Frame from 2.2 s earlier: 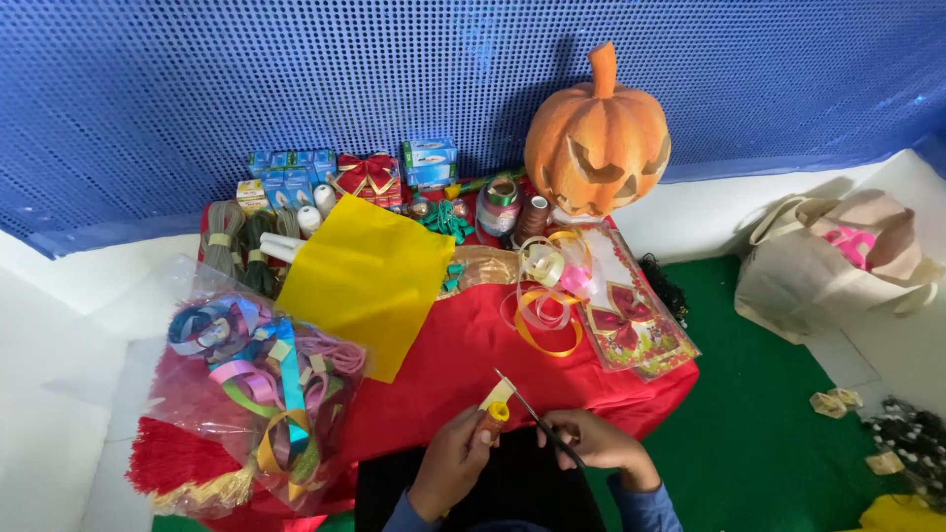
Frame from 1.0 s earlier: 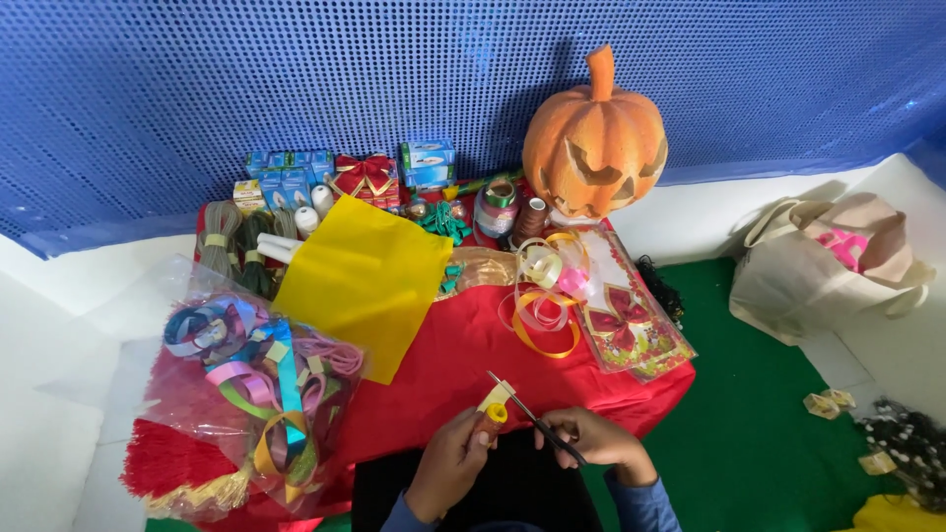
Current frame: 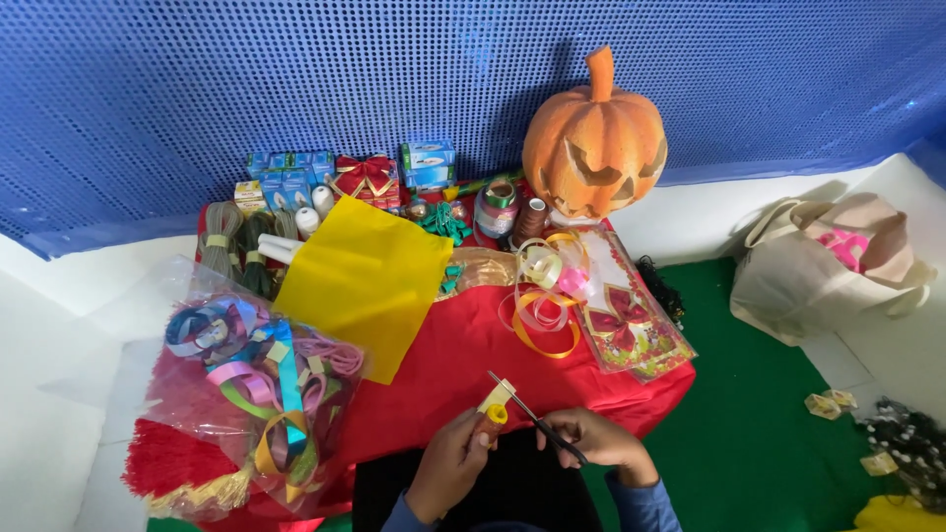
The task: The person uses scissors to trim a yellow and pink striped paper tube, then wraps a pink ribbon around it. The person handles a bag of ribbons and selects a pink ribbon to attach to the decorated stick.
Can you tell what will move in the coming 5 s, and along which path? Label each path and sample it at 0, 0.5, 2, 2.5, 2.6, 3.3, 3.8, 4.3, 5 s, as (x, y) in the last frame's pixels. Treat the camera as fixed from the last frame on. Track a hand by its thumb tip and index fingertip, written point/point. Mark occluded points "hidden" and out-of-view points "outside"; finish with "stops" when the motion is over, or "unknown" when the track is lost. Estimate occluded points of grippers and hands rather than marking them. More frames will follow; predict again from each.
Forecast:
yellow and pink striped paper tube: (486, 432) (484, 433) (443, 415) (453, 449) (453, 449) (460, 448) (452, 442) (459, 444) (480, 448)
black-handled scissors: (540, 424) (550, 417) (554, 391) (531, 410) (530, 410) (525, 408) (523, 404) (519, 432) (527, 437)
small piece of beige tape: (497, 395) (494, 398) (517, 375) (488, 405) (485, 405) (480, 403) (468, 389) (474, 389) (504, 398)
left hand: (488, 429)/(494, 442) (489, 427)/(494, 443) (448, 355)/(476, 355) (477, 400)/(479, 394) (474, 400)/(475, 398) (471, 400)/(472, 404) (448, 390)/(463, 389) (452, 394)/(470, 393) (482, 404)/(502, 400)
right hand: (550, 461)/(539, 447) (558, 453)/(551, 444) (597, 412)/(571, 395) (556, 423)/(547, 401) (553, 423)/(547, 400) (549, 421)/(539, 398) (545, 422)/(539, 395) (521, 478)/(501, 448) (521, 494)/(513, 459)

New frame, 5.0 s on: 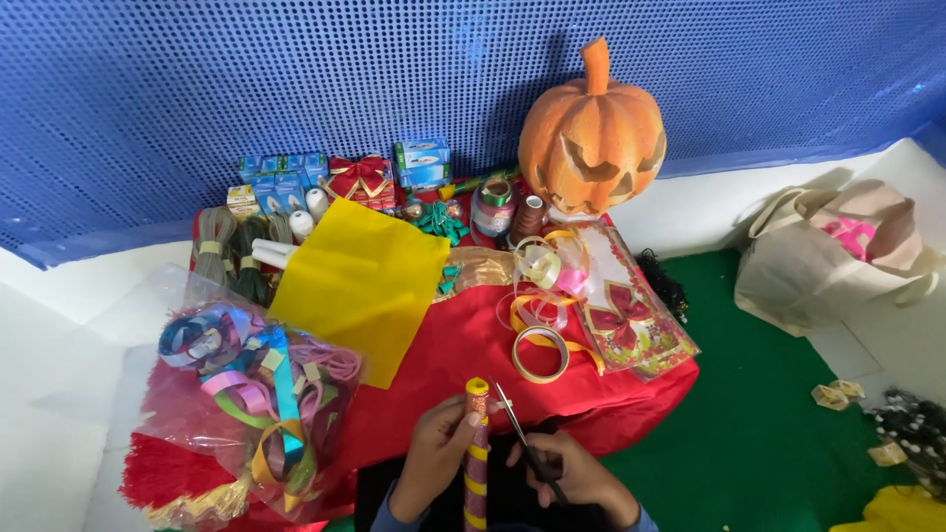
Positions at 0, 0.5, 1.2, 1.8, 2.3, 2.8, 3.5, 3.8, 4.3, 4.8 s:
black-handled scissors: (525, 442) (523, 440) (524, 437) (524, 438) (524, 438) (524, 433) (548, 381) (554, 350) (551, 343) (548, 343)
small piece of beige tape: (500, 405) (502, 403) (504, 400) (503, 401) (503, 401) (499, 402) (488, 397) (478, 397) (481, 396) (490, 402)
left hand: (477, 412)/(498, 407) (482, 412)/(500, 407) (481, 408)/(502, 405) (481, 407)/(502, 401) (482, 406)/(498, 415) (483, 409)/(503, 402) (471, 405)/(491, 394) (463, 405)/(480, 395) (464, 403)/(484, 393) (466, 401)/(493, 401)
right hand: (519, 501)/(511, 465) (524, 496)/(509, 462) (514, 475)/(508, 462) (514, 478)/(508, 463) (516, 472)/(509, 462) (517, 468)/(510, 459) (545, 427)/(544, 388) (577, 369)/(582, 354) (586, 358)/(573, 335) (582, 362)/(568, 343)

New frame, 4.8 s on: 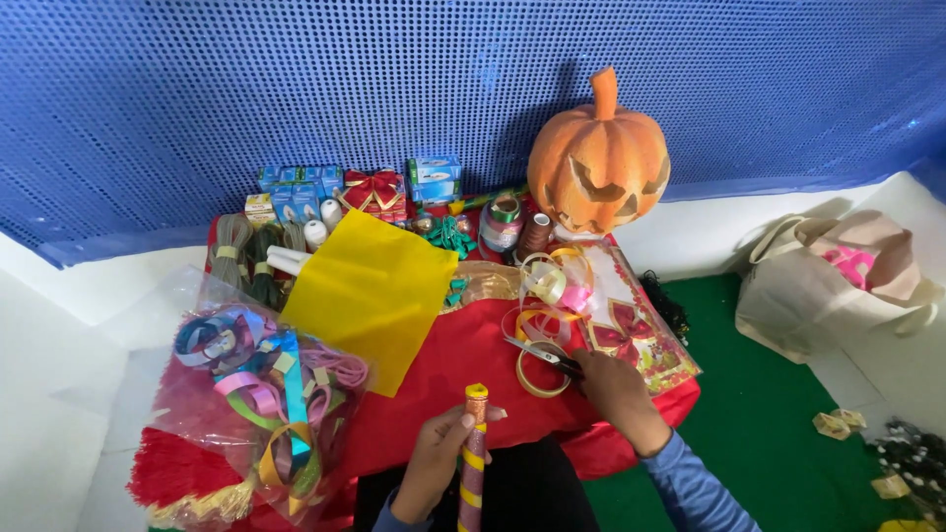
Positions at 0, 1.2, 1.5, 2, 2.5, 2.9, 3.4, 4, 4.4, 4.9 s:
yellow and pink striped paper tube: (473, 460) (479, 470) (480, 470) (479, 449) (493, 447) (498, 443) (497, 450) stops
small piece of beige tape: (497, 412) (512, 432) (512, 432) (535, 424) (527, 414) (528, 418) (530, 423) (545, 421) (546, 421) (539, 424)
left hand: (473, 410)/(499, 411) (490, 422)/(517, 430) (490, 420)/(517, 430) (496, 415)/(497, 435) (509, 426)/(516, 435) stops
right hand: (586, 377)/(572, 358) (534, 431)/(523, 430) (530, 431)/(518, 427) (538, 425)/(536, 423) (525, 411)/(533, 400) (522, 415)/(540, 402) (528, 423)/(545, 402) (545, 413)/(545, 413) (545, 415)/(542, 413) (537, 422)/(536, 419)

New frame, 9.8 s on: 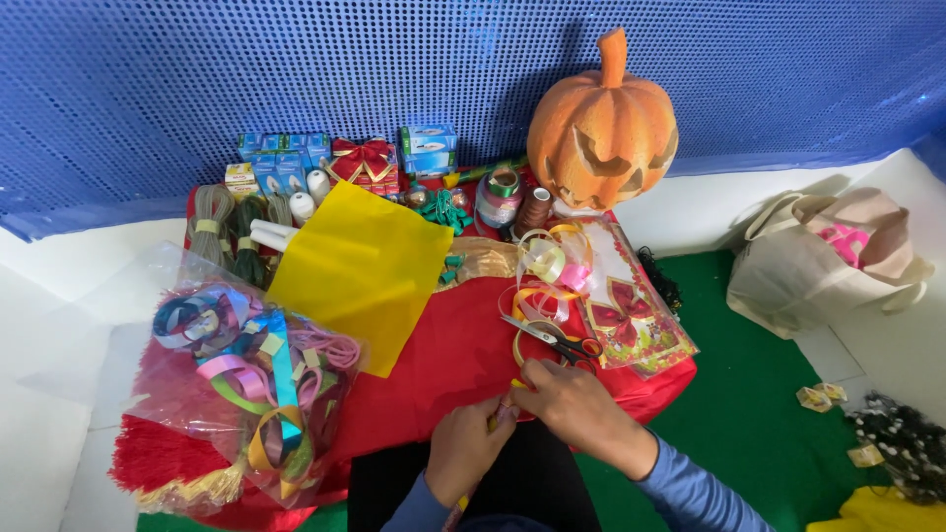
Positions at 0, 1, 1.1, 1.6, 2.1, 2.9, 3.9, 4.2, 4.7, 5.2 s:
small piece of beige tape: hidden hidden hidden hidden hidden hidden (515, 420) (532, 406) (528, 407) (525, 404)
right hand: (522, 398)/(519, 398) (523, 404)/(527, 389) (523, 402)/(527, 389) (520, 394)/(519, 387) (515, 401)/(501, 396) (519, 406)/(513, 398) (520, 432)/(517, 416) (534, 405)/(533, 400) stops

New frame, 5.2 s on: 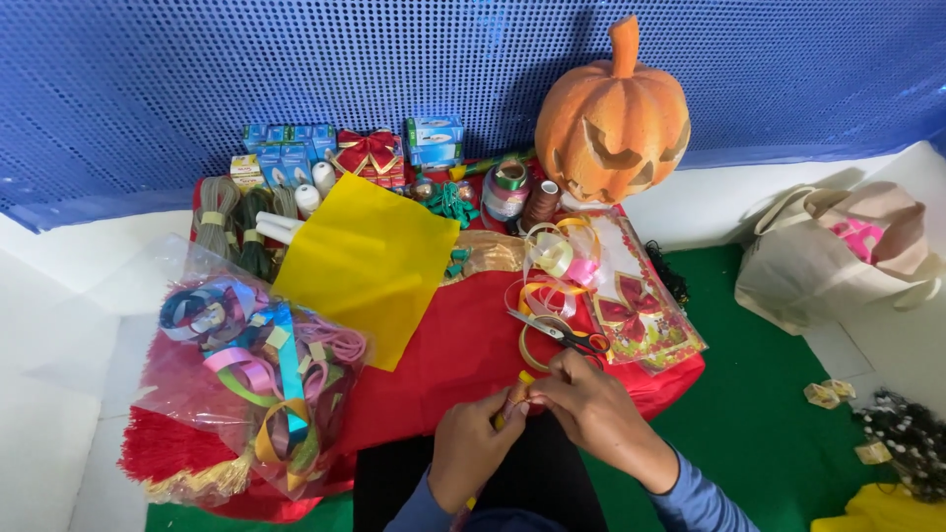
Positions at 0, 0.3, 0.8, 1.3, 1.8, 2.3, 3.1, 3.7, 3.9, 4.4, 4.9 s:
yellow and pink striped paper tube: (494, 432) (493, 432) (496, 434) (494, 434) (490, 435) (455, 441) (462, 441) (473, 451) (472, 451) (473, 451) (480, 444)
left hand: (525, 406)/(521, 412) (523, 406)/(518, 415) (528, 413)/(518, 411) (524, 408)/(523, 414) (521, 408)/(521, 404) (476, 386)/(474, 402) (485, 388)/(485, 395) (508, 398)/(503, 415) (508, 398)/(505, 418) (508, 398)/(506, 413) (514, 403)/(505, 405)
right hand: (537, 396)/(533, 388) (534, 396)/(533, 386) (534, 397)/(535, 385) (536, 389)/(533, 379) (542, 391)/(540, 379) (513, 410)/(515, 393) (526, 397)/(524, 392) (516, 389)/(514, 386) (513, 388)/(510, 383) (513, 388)/(512, 381) (514, 390)/(519, 364)

